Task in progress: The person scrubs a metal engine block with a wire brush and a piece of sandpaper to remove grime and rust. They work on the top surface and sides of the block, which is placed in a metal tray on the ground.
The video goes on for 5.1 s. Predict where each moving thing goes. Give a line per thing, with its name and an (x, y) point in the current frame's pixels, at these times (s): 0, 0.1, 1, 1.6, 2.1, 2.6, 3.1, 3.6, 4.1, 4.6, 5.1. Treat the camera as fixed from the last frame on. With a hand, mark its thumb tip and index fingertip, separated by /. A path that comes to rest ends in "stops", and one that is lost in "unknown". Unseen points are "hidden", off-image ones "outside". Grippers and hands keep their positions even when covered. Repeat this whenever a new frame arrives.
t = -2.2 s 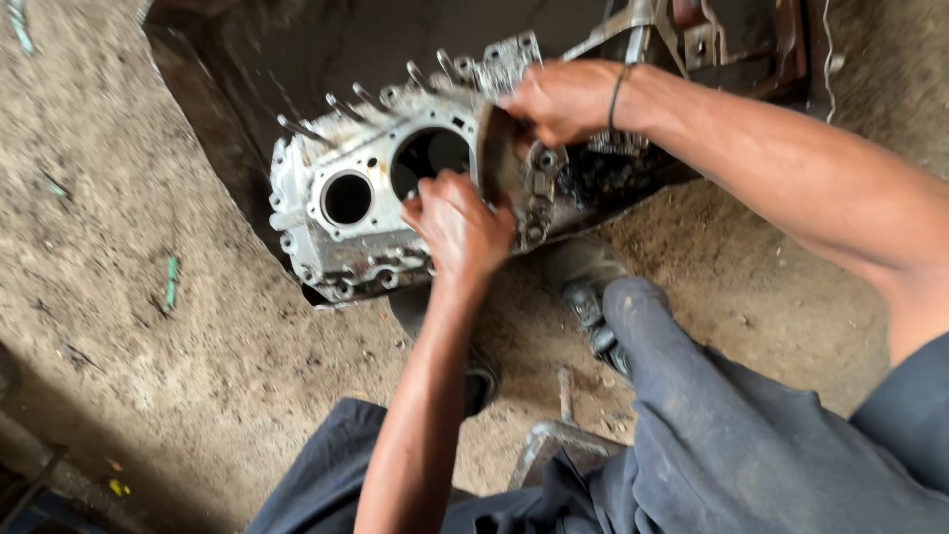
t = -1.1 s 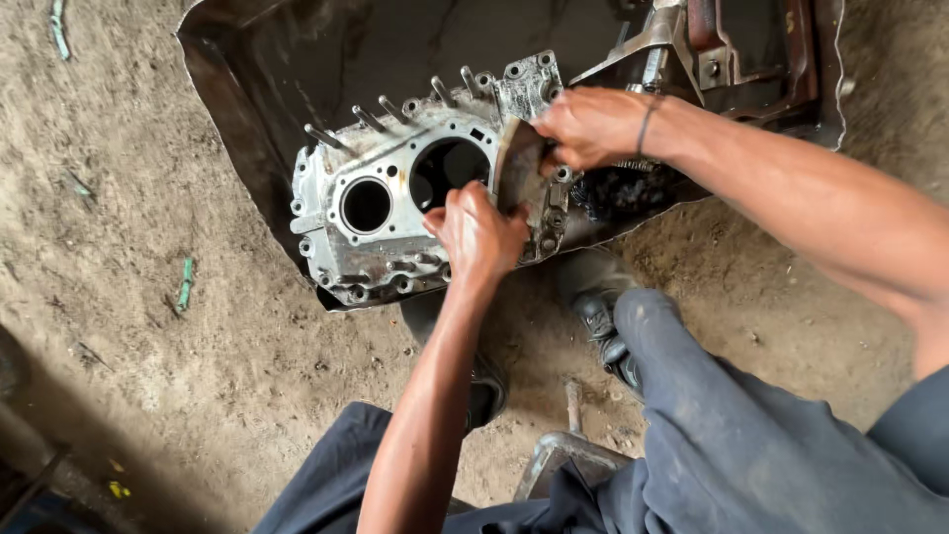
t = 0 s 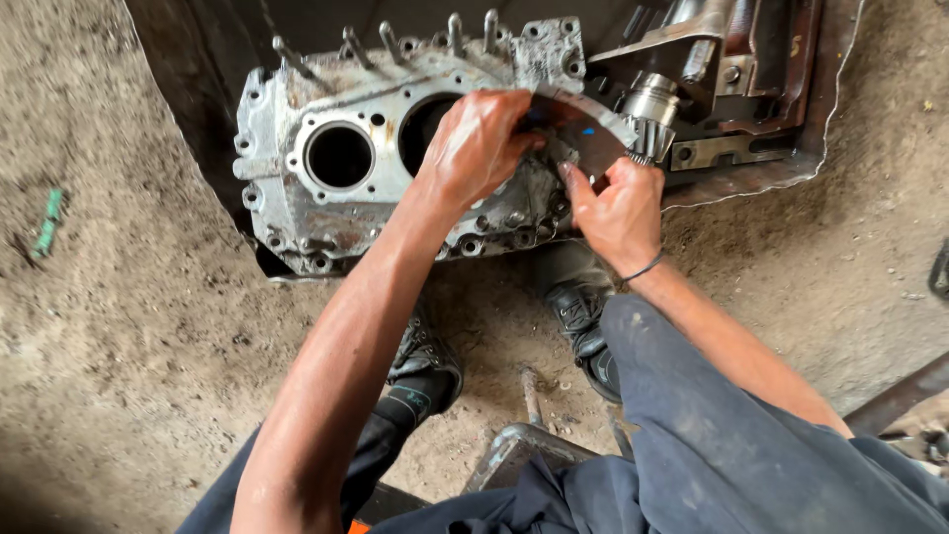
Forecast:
flat metal scraper plate: (580, 135) (582, 137) (591, 122) (607, 116) (599, 127) (594, 124) (594, 120) (586, 122) (569, 128) (576, 118) (573, 114)
left hand: (540, 137)/(516, 120) (539, 139)/(528, 112) (540, 131)/(537, 101) (554, 126)/(547, 96) (549, 127)/(553, 96) (547, 116)/(546, 91) (536, 103)/(550, 92) (533, 119)/(537, 95) (532, 130)/(539, 90) (526, 120)/(535, 96) (530, 122)/(539, 79)
right hand: (563, 169)/(598, 208) (560, 174)/(589, 217) (560, 166)/(582, 206) (566, 164)/(581, 182) (559, 163)/(570, 160) (554, 165)/(567, 198) (552, 164)/(566, 207) (547, 169)/(566, 207) (530, 172)/(550, 219) (535, 158)/(546, 199) (532, 163)/(549, 150)

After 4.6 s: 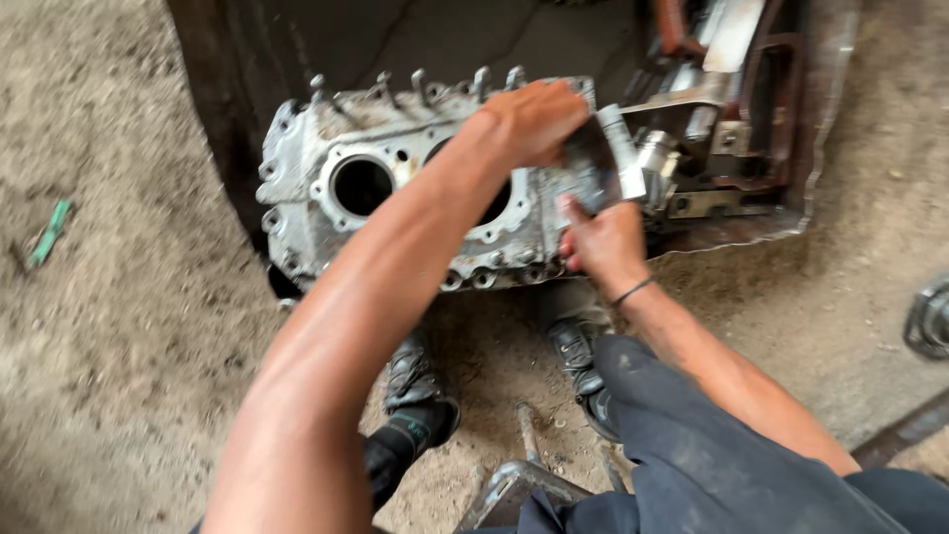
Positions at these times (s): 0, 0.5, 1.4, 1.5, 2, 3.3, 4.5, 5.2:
flat metal scraper plate: (601, 160) (598, 156) (599, 158) (601, 160) (599, 153) (613, 165) (601, 170) (597, 184)
left hand: (552, 158)/(562, 136) (555, 160)/(566, 122) (556, 159)/(570, 125) (556, 163)/(570, 135) (558, 150)/(573, 126) (582, 169)/(585, 154) (566, 169)/(569, 162) (561, 187)/(559, 173)
right hand: (559, 195)/(568, 234) (556, 199)/(573, 188) (560, 199)/(563, 215) (558, 195)/(560, 222) (557, 182)/(557, 202) (621, 183)/(629, 163) (619, 184)/(612, 169) (624, 193)/(609, 189)

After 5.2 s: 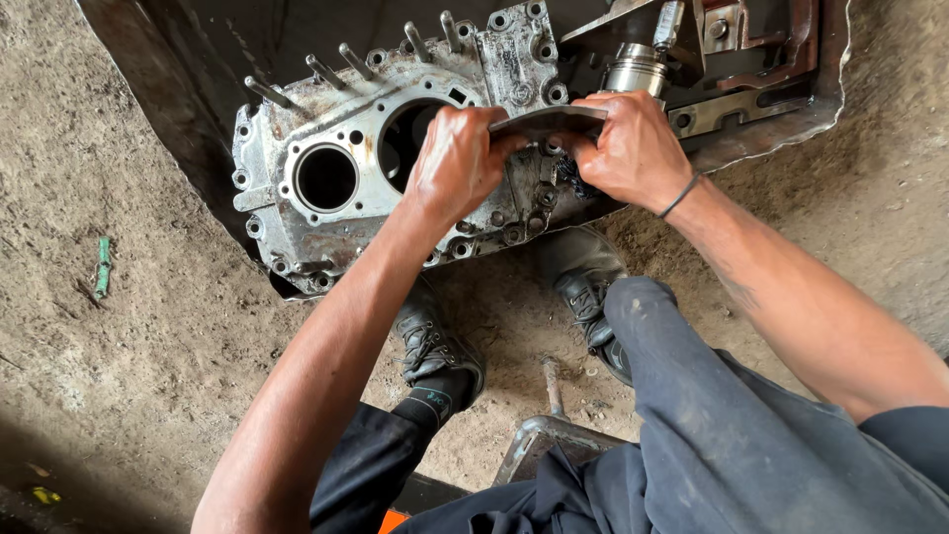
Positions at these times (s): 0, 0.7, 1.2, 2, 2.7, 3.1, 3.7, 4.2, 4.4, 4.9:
flat metal scraper plate: (546, 123) (548, 121) (534, 100) (547, 105) (564, 85) (565, 76) (568, 82) (563, 100) (565, 84) (588, 31)
left hand: (507, 135)/(504, 119) (511, 124)/(507, 106) (511, 111)/(504, 102) (524, 114)/(517, 99) (532, 102)/(507, 81) (524, 106)/(500, 84) (523, 111)/(506, 79) (522, 121)/(506, 94) (528, 114)/(507, 95) (534, 42)/(516, 4)
right hand: (576, 128)/(561, 126) (568, 118)/(572, 118) (561, 109)/(565, 102) (574, 120)/(575, 111) (562, 110)/(597, 140) (560, 119)/(596, 143) (551, 127)/(575, 149) (553, 134)/(591, 161) (562, 125)/(601, 161) (597, 49)/(601, 34)

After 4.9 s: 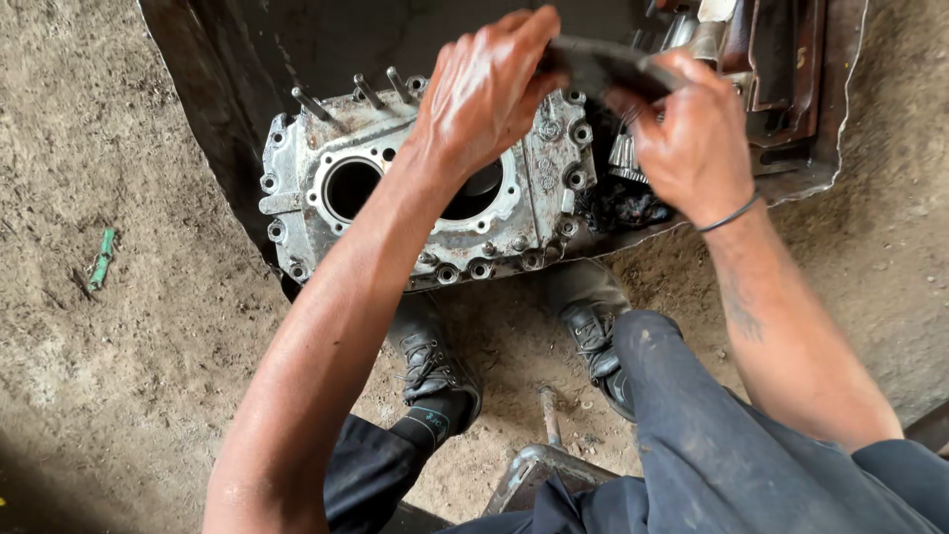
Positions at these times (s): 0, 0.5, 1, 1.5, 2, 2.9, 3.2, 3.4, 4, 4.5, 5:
flat metal scraper plate: (605, 70) (576, 76) (568, 63) (581, 61) (580, 76) (562, 87) (557, 84) (554, 90) (556, 96) (547, 100) (554, 106)
left hand: (555, 75)/(541, 42) (546, 88)/(517, 70) (535, 88)/(510, 62) (530, 84)/(515, 61) (533, 90)/(521, 68) (531, 111)/(504, 95) (525, 114)/(505, 110) (527, 118)/(509, 110) (533, 129)/(512, 102) (531, 129)/(505, 122) (528, 132)/(509, 106)
right hand: (613, 86)/(617, 73) (573, 104)/(603, 148) (563, 92)/(599, 117) (573, 94)/(615, 120) (565, 110)/(609, 136) (563, 114)/(608, 133) (571, 114)/(612, 136) (571, 109)/(606, 125) (586, 115)/(581, 112) (587, 109)/(593, 112) (574, 114)/(571, 112)

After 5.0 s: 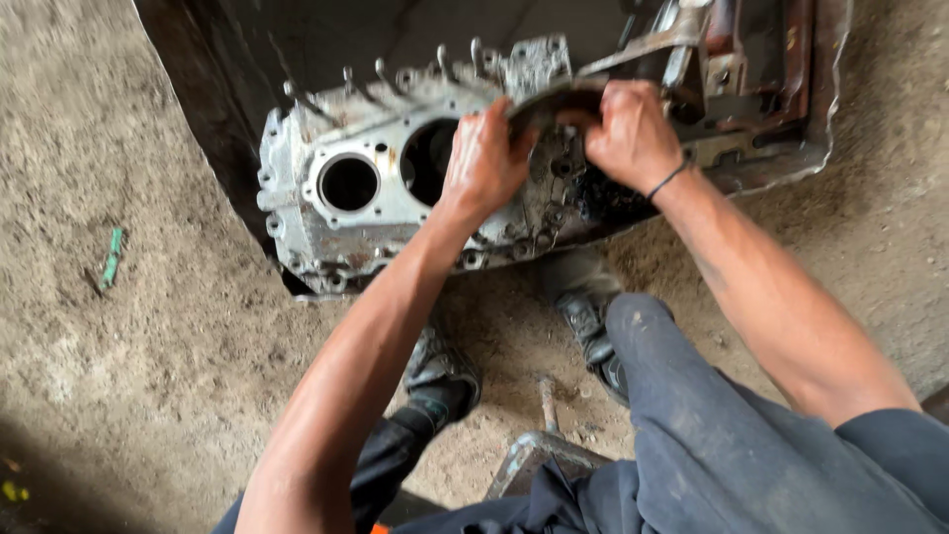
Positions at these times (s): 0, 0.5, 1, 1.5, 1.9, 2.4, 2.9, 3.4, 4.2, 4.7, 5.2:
flat metal scraper plate: (556, 104) (557, 99) (564, 103) (562, 111) (552, 86) (508, 54) (539, 57) (539, 57) (531, 53) (512, 189) (546, 120)
left hand: (530, 130)/(512, 104) (534, 127)/(512, 99) (537, 132)/(516, 101) (533, 130)/(519, 104) (517, 106)/(500, 80) (498, 90)/(477, 97) (514, 99)/(491, 81) (507, 102)/(485, 83) (505, 88)/(480, 61) (498, 207)/(476, 195) (505, 150)/(462, 106)
right hand: (576, 112)/(573, 110) (578, 110)/(565, 104) (586, 104)/(564, 108) (570, 108)/(560, 117) (573, 90)/(560, 82) (551, 69)/(564, 63) (572, 83)/(561, 61) (563, 87)/(586, 99) (557, 79)/(577, 78) (528, 196)/(547, 191) (642, 119)/(619, 132)

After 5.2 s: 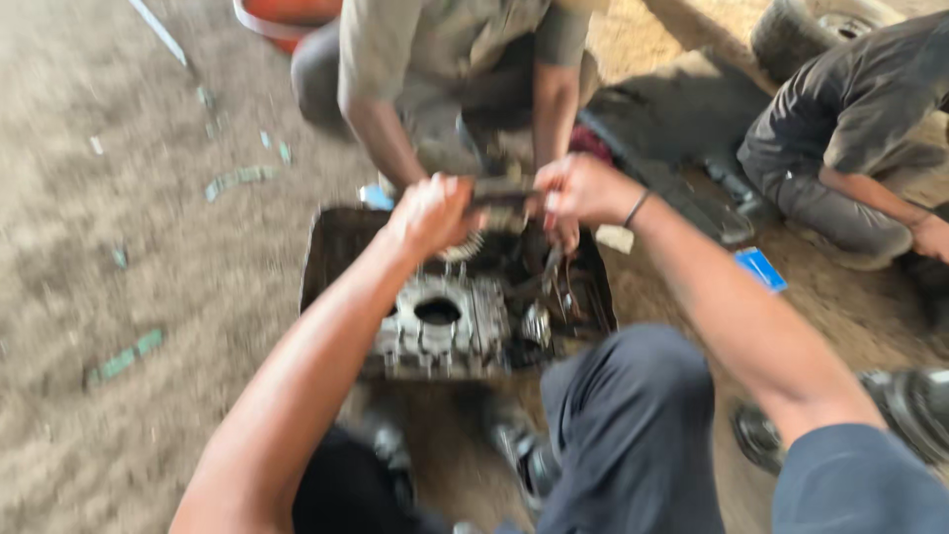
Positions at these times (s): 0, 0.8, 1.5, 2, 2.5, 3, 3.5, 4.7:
flat metal scraper plate: (501, 203) (518, 144) (572, 93) (601, 51) (605, 53) (606, 67) (622, 40) (666, 37)
left hand: (482, 220)/(461, 198) (427, 176)/(404, 147) (350, 200)/(330, 179) (327, 202)/(314, 193) (328, 200)/(309, 192) (334, 198)/(315, 190) (341, 180)/(326, 172) (361, 172)/(341, 172)
right hand: (545, 202)/(536, 208) (566, 140)/(547, 132) (596, 104)/(624, 90) (621, 55)/(654, 59) (621, 56)/(647, 53) (618, 69)/(648, 60) (648, 44)/(680, 42) (688, 30)/outside

